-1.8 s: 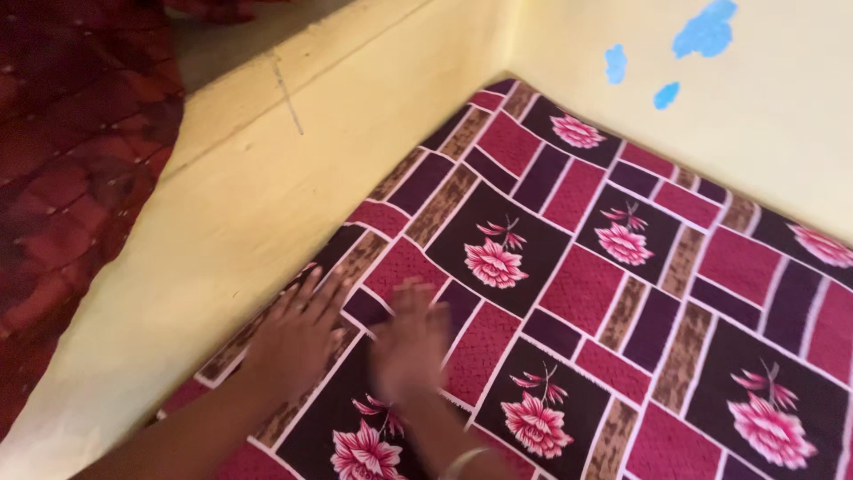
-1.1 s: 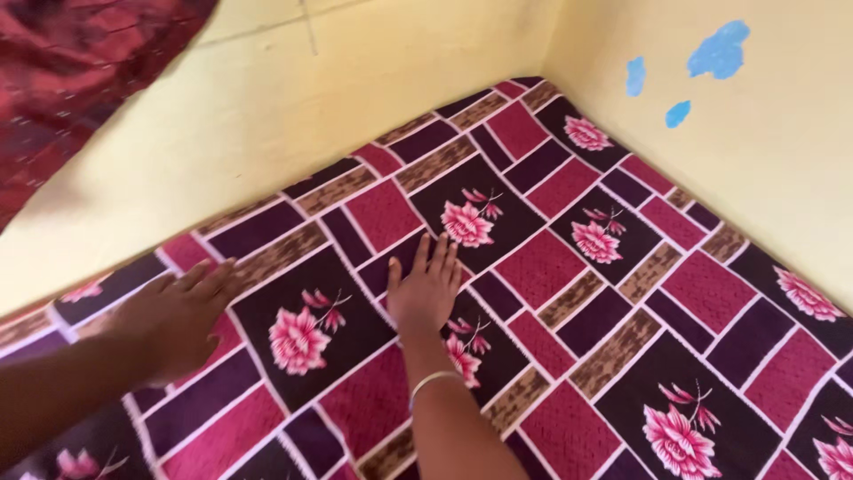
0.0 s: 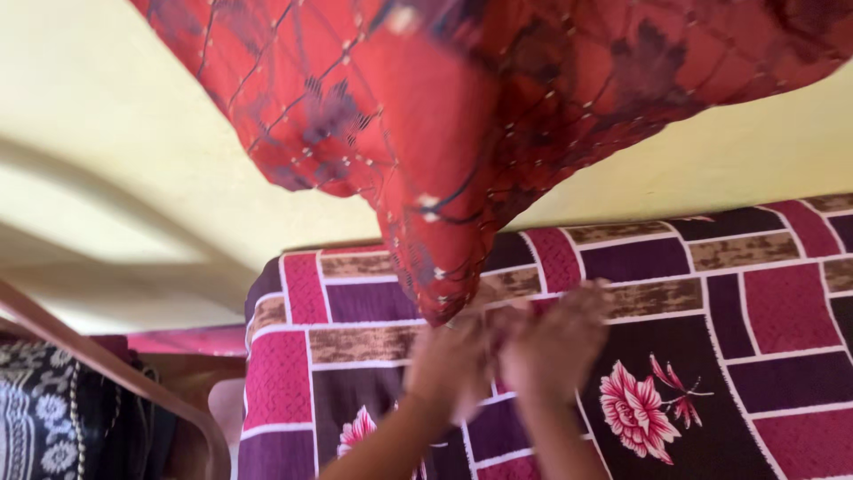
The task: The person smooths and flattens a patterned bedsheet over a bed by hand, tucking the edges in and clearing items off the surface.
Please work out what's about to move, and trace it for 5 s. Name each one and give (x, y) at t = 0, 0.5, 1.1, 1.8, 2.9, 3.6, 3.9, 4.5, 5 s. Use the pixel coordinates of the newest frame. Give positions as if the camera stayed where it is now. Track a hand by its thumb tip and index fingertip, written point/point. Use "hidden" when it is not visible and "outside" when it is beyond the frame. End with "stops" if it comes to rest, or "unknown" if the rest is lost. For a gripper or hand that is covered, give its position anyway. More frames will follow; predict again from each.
floral patterned bedsheet: (586, 360) (551, 371) (484, 404) (479, 419) (316, 399) (324, 419) (358, 446) (371, 474) outside
left hand: (495, 361)/(500, 334) (406, 307)/(379, 257) (408, 302)/(378, 253) (361, 330)/(326, 290) (254, 388)/(237, 389) (258, 383)/(238, 388) (266, 375)/(237, 398) (279, 457)/(277, 465) outside
right hand: (525, 295)/(590, 281) (452, 326)/(463, 294) (452, 321)/(468, 288) (457, 318)/(469, 282) (243, 353)/(247, 327) (241, 327)/(243, 311) (252, 326)/(266, 324) (250, 347)/(284, 300) (244, 315)/(242, 305)

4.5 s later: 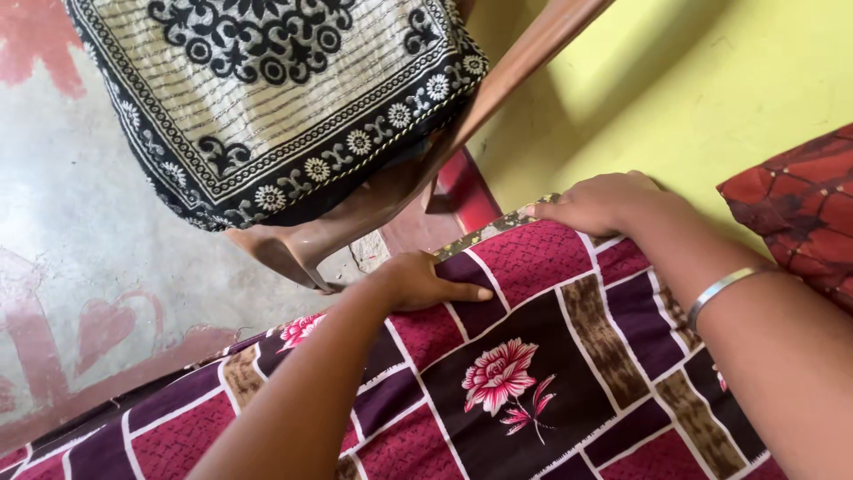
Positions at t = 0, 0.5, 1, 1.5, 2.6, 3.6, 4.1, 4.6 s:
floral patterned bedsheet: (480, 373) (460, 359) (468, 315) (451, 347) (313, 446) (319, 452) (335, 430) (351, 448)
left hand: (485, 301)/(441, 281) (413, 283)/(393, 262) (415, 275)/(407, 260) (409, 276)/(403, 263) (228, 381)/(230, 353) (237, 450)/(238, 405) (205, 413)/(183, 382) (183, 410)/(182, 382)
right hand: (532, 215)/(566, 214) (549, 191)/(551, 181) (553, 177)/(557, 164) (440, 260)/(462, 218) (345, 298)/(383, 252) (351, 301)/(380, 290) (499, 312)/(548, 288) (234, 378)/(258, 326)

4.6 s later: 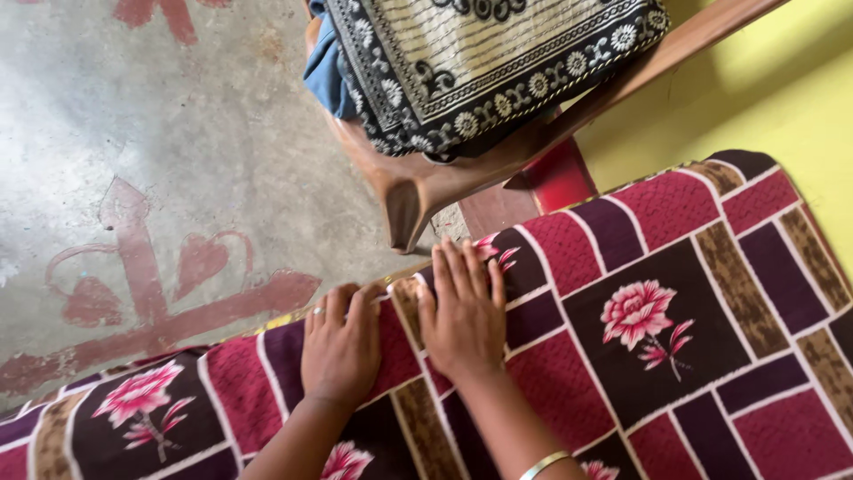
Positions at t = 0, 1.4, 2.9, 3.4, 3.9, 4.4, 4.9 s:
floral patterned bedsheet: (533, 360) (393, 447) (212, 446) outside outside outside outside
left hand: (377, 309)/(375, 285) (302, 345)/(301, 332) (136, 404)/(128, 389) (118, 440)/(82, 396) (91, 439)/(90, 411) (26, 403)/(28, 389) (52, 419)/(43, 403)
right hand: (424, 287)/(445, 245) (352, 341)/(402, 316) (339, 315)/(340, 307) (144, 391)/(180, 371) (156, 389)/(199, 373) (195, 389)/(236, 357) (217, 393)/(249, 370)

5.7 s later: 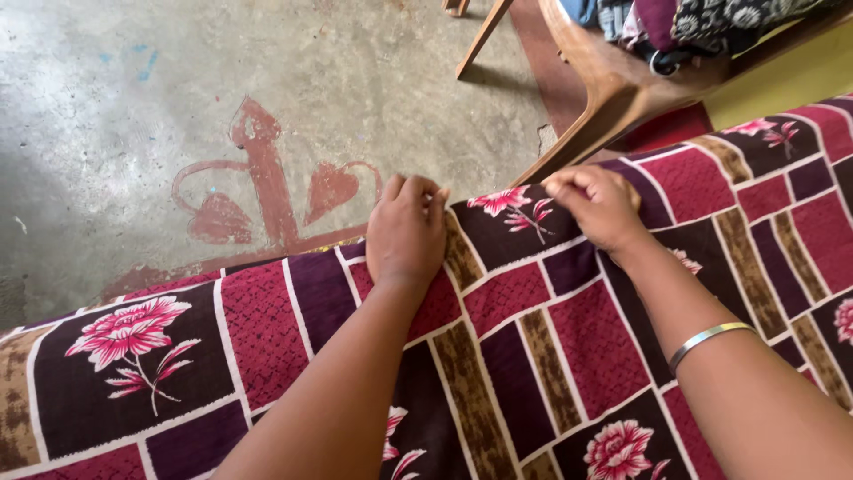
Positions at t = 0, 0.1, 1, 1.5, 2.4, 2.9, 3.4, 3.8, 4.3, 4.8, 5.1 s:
floral patterned bedsheet: (493, 340) (496, 341) (518, 286) (509, 263) (529, 284) (527, 281) (537, 284) (535, 282) (561, 240) (438, 282) (323, 346)
left hand: (444, 200)/(436, 203) (440, 199)/(429, 206) (386, 221)/(370, 226) (385, 222)/(370, 214) (528, 195)/(490, 233) (481, 202)/(477, 198) (531, 207)/(479, 227) (515, 221)/(451, 241) (464, 210)/(446, 200) (388, 246)/(379, 241) (199, 314)/(174, 284)
right hand: (554, 190)/(552, 188) (545, 196)/(544, 190) (597, 177)/(597, 178) (572, 173)/(579, 172) (607, 184)/(601, 199) (594, 187)/(590, 194) (589, 176)/(596, 177) (588, 176)/(594, 190) (633, 168)/(645, 141) (457, 229)/(462, 198) (376, 215)/(391, 209)

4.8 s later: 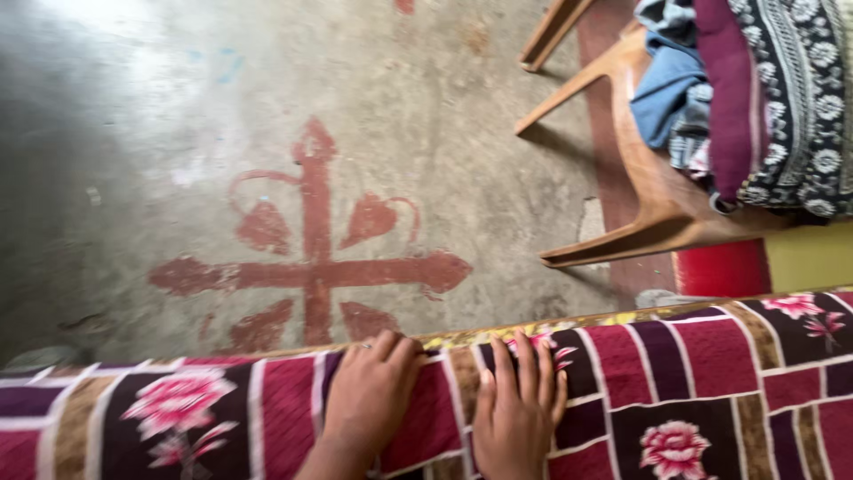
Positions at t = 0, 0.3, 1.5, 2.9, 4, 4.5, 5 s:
floral patterned bedsheet: (453, 413) (337, 453) outside outside outside outside outside
left hand: (416, 359)/(409, 349) (239, 407)/(224, 373) (109, 397)/(104, 390) (74, 388)/(74, 378) outside outside outside
right hand: (483, 369)/(495, 334) (412, 330)/(427, 321) (419, 331)/(437, 338) (241, 362)/(271, 333) (47, 367)/(89, 361) outside outside/(34, 322)

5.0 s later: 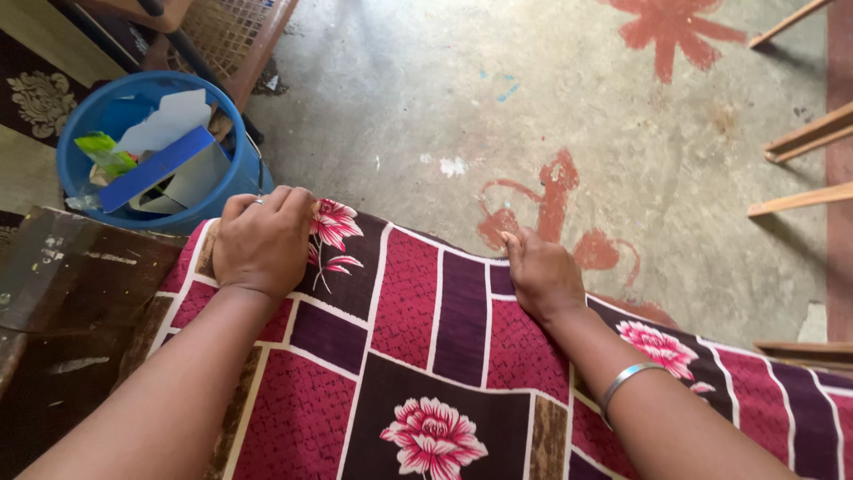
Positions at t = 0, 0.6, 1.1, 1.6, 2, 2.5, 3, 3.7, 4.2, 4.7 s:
floral patterned bedsheet: (440, 367) (461, 346) (462, 343) (477, 366) (482, 373) (486, 380) (494, 387) (491, 402) (481, 392) (525, 396)
left hand: (312, 209)/(307, 211) (362, 224)/(341, 204) (491, 258)/(481, 267) (492, 240)/(488, 244) (489, 241)/(480, 249) (491, 247)/(482, 249) (500, 246)/(483, 262) (439, 341)/(397, 266) (366, 256)/(297, 261) (325, 219)/(292, 180)
right hand: (508, 234)/(518, 247) (499, 238)/(504, 255) (499, 238)/(506, 252) (498, 228)/(504, 249) (614, 293)/(631, 320) (613, 279)/(627, 303) (542, 310)/(551, 307) (507, 347)/(538, 312) (516, 326)/(541, 329) (577, 317)/(587, 284)

